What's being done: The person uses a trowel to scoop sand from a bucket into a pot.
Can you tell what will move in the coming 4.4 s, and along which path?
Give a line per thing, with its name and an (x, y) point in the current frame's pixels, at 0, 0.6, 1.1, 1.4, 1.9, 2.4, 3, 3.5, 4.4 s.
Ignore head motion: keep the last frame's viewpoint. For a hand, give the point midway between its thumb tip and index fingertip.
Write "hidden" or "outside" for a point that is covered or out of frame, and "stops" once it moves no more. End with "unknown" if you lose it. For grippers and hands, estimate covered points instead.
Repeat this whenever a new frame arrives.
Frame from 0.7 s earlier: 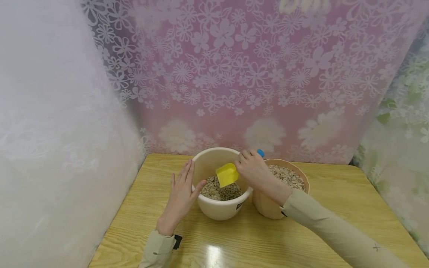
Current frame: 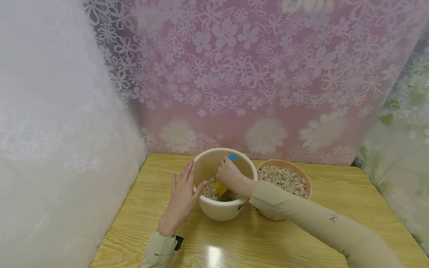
yellow trowel with blue handle tip: (225, 180) (219, 181) (224, 177) (232, 171) (247, 168) (269, 168) (303, 175) (316, 176) (322, 168)
right hand: (233, 174) (226, 178) (229, 176) (237, 169) (252, 167) (276, 168) (310, 175) (323, 172) (329, 165)

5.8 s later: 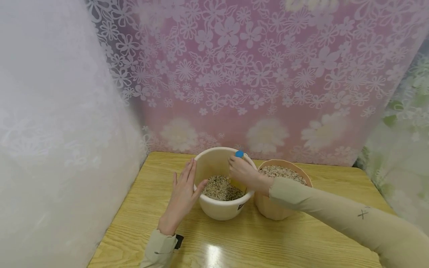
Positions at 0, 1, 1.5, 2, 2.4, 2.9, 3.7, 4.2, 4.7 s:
yellow trowel with blue handle tip: hidden (224, 185) (229, 175) (246, 171) (263, 170) (295, 174) (307, 180) (312, 185) (312, 183)

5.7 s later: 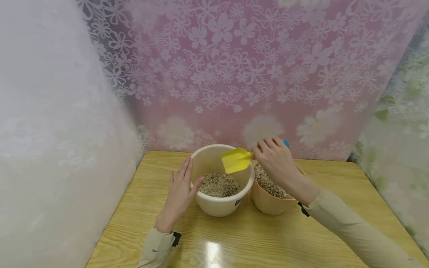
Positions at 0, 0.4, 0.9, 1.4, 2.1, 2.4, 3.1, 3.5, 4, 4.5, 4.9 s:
yellow trowel with blue handle tip: (251, 156) (232, 166) (223, 171) (215, 174) (220, 174) (227, 168) (251, 162) (280, 165) (310, 177) (325, 172) (323, 158)
right hand: (259, 152) (240, 156) (228, 162) (220, 167) (225, 172) (232, 168) (257, 163) (286, 166) (317, 177) (333, 169) (332, 154)

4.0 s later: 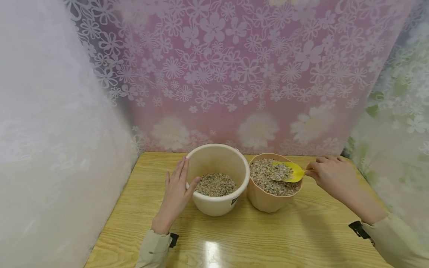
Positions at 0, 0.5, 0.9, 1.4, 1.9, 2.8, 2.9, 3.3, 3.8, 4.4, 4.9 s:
yellow trowel with blue handle tip: (304, 173) (318, 167) (316, 154) (285, 159) (254, 161) (231, 172) (231, 172) (229, 170) (226, 176) (219, 181) (215, 177)
right hand: (311, 173) (325, 164) (324, 150) (292, 158) (261, 160) (236, 162) unknown

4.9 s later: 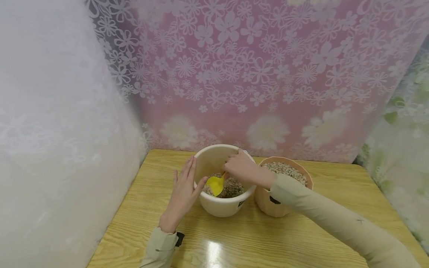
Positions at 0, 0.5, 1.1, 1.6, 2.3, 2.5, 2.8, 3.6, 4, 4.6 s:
yellow trowel with blue handle tip: (223, 178) (236, 170) (265, 169) (307, 176) (305, 173) (309, 167) (322, 159) (274, 156) (244, 161) (227, 167)
right hand: (227, 178) (242, 168) (274, 167) (313, 175) (311, 172) (316, 167) (331, 160) (282, 155) (254, 158) (233, 160)

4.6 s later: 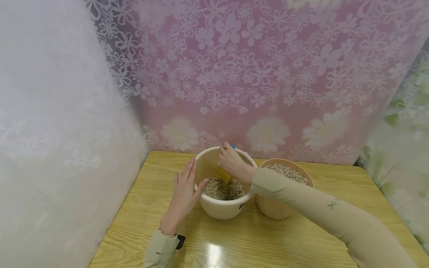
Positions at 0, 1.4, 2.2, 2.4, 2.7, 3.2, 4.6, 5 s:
yellow trowel with blue handle tip: (227, 168) (228, 180) (245, 170) (256, 167) (277, 163) (311, 170) (334, 160) (289, 157)
right hand: (234, 161) (233, 179) (253, 169) (264, 166) (287, 163) (319, 169) (341, 157) (300, 157)

